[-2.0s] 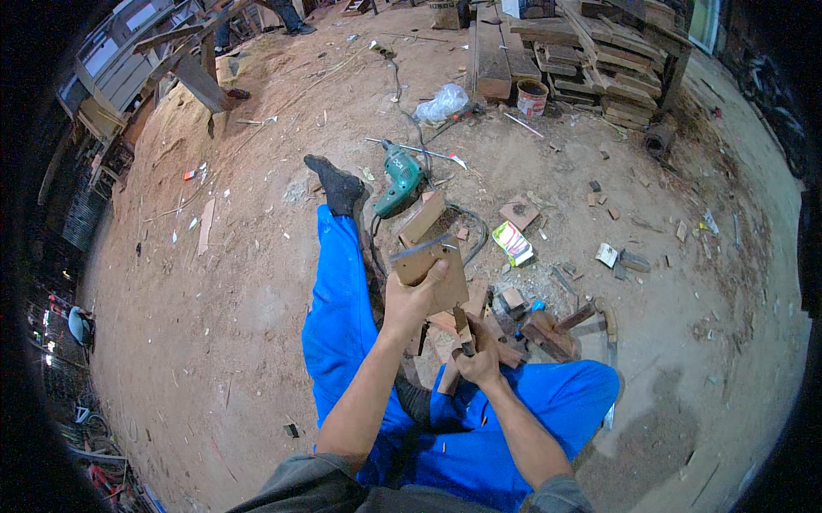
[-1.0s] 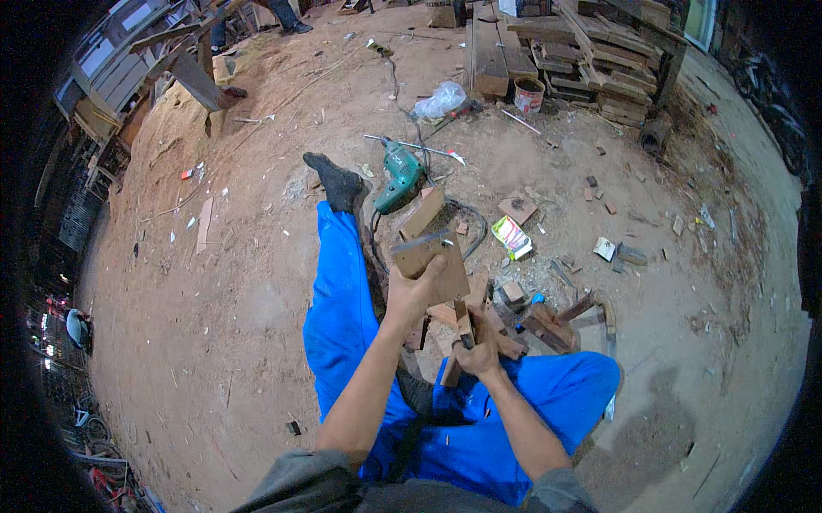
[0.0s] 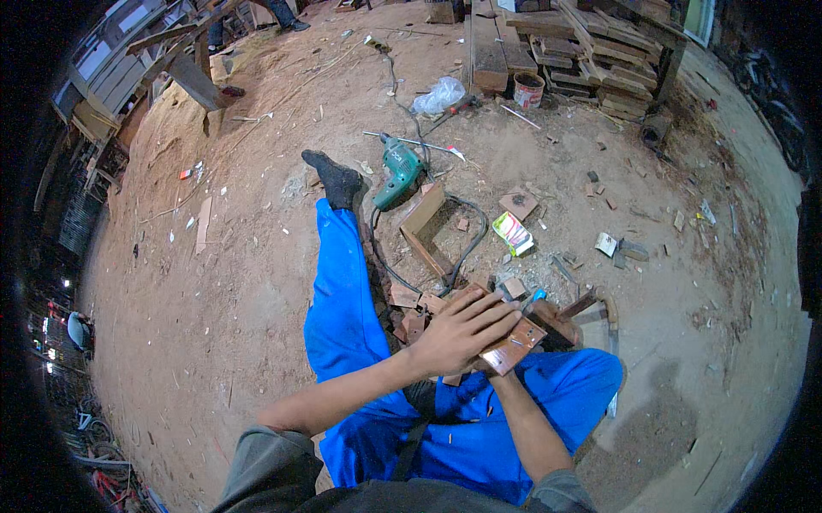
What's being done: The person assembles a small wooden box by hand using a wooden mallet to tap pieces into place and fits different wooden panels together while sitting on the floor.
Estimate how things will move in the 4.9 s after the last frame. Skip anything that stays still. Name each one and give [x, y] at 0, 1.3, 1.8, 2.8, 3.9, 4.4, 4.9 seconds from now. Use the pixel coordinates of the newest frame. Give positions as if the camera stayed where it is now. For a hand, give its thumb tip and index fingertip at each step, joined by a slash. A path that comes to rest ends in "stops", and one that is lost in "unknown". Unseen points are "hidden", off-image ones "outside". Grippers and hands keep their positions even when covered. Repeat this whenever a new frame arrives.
wooden panel with nails and a dark edge: [510, 344] [434, 272] [503, 344] [425, 269] [431, 297] [432, 268] [470, 288]
plain wooden panel with a varnished side: hidden [465, 320] [464, 321] [461, 321] [471, 361] [466, 309] hidden
left hand: [486, 350]/[519, 313] [435, 278]/[435, 267] [487, 349]/[509, 313] [435, 275]/[432, 261] [422, 317]/[454, 285] [452, 280]/[433, 250] [472, 306]/[456, 262]
right hand: [460, 336]/[468, 303] [456, 338]/[467, 309] [459, 345]/[461, 318] [450, 344]/[461, 311] [486, 390]/[446, 360] [460, 344]/[490, 301] [460, 338]/[494, 298]

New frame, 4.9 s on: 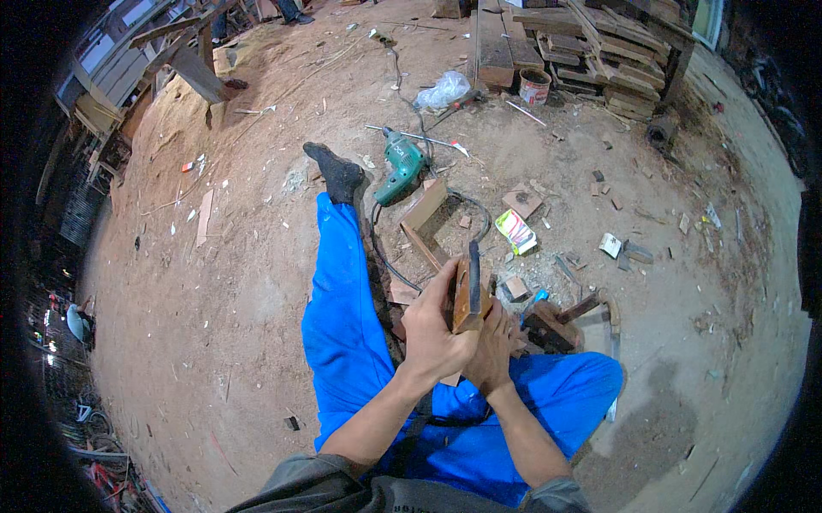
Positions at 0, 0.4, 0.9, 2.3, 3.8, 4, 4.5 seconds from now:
wooden panel with nails and a dark edge: [470, 289] [479, 281] [458, 287] [483, 314] [477, 308] [487, 309] [491, 349]
left hand: [472, 307]/[457, 261] [492, 301]/[463, 252] [470, 311]/[453, 256] [489, 351]/[488, 282] [481, 330]/[465, 283] [482, 333]/[475, 283] [492, 372]/[513, 309]
right hand: [460, 337]/[495, 298] [464, 325]/[491, 291] [449, 354]/[452, 319] [450, 352]/[455, 324] [442, 361]/[448, 332] [448, 357]/[456, 325] [473, 371]/[461, 341]

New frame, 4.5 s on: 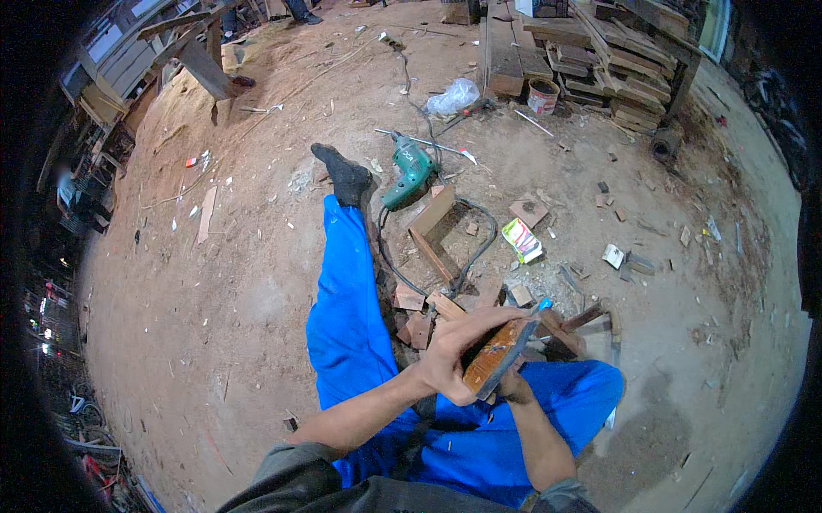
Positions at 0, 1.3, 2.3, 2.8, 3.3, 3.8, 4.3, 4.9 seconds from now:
wooden panel with nails and a dark edge: [501, 355] [453, 313] [396, 302] [413, 318] [450, 312] [466, 293] stops
plain wooden panel with a varnished side: hidden [489, 316] [477, 323] [484, 322] [487, 324] [479, 316] [470, 335] [470, 325]
left hand: [501, 378]/[523, 317] [478, 331]/[456, 283] [380, 309]/[380, 246] [418, 310]/[426, 289] [448, 319]/[443, 295] [476, 338]/[472, 313] [473, 364]/[491, 350] [473, 358]/[485, 333]
right hand: [476, 377]/[464, 347] [458, 354]/[467, 327] [452, 360]/[465, 323] [471, 347]/[493, 313] [472, 339]/[506, 308] [467, 348]/[507, 305] [567, 331]/[585, 309] [599, 337]/[606, 329]

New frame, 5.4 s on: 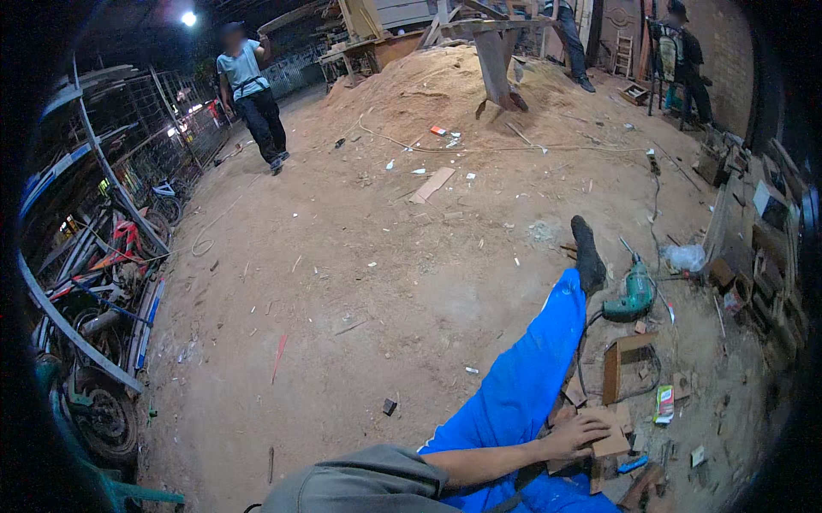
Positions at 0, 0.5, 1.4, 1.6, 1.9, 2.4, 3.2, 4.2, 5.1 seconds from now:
plain wooden panel with a varnished side: [602, 432] [603, 439] [600, 436] [603, 436] [589, 423] [588, 423] [597, 414] stops
wooden mallet: [641, 487] [644, 486] [604, 475] [608, 483] [602, 473] [592, 469] [645, 476] [678, 467] [678, 467]
L-shaped pair of joined wooden panels: [620, 357] [620, 357] [620, 357] [620, 357] [620, 357] [620, 357] [610, 332] [616, 471] [579, 479]
left hand: [592, 452]/[610, 431] [590, 459]/[610, 441] [584, 465]/[611, 423] [586, 465]/[613, 426] [579, 456]/[607, 415] [576, 457]/[607, 415] [597, 368]/[601, 360] [566, 479]/[595, 459] [562, 468]/[555, 460]
right hand: [665, 477]/[673, 476] [659, 457]/[665, 457] [603, 482]/[606, 487] [604, 490]/[602, 491] [590, 483]/[590, 484] [583, 480]/[579, 488] [630, 487]/[643, 485] [651, 486]/[655, 492] [629, 508]/[613, 508]

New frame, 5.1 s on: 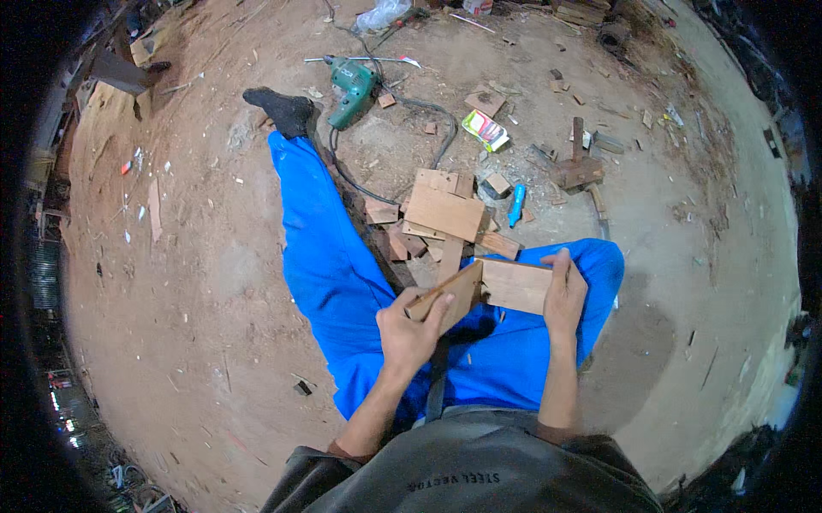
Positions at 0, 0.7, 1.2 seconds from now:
L-shaped pair of joined wooden panels: [480, 283] [447, 228] [451, 206]
left hand: [450, 295]/[437, 294] [409, 208]/[399, 214] [407, 187]/[402, 197]
right hand: [569, 252]/[555, 262] [511, 196]/[514, 211] [516, 179]/[515, 197]

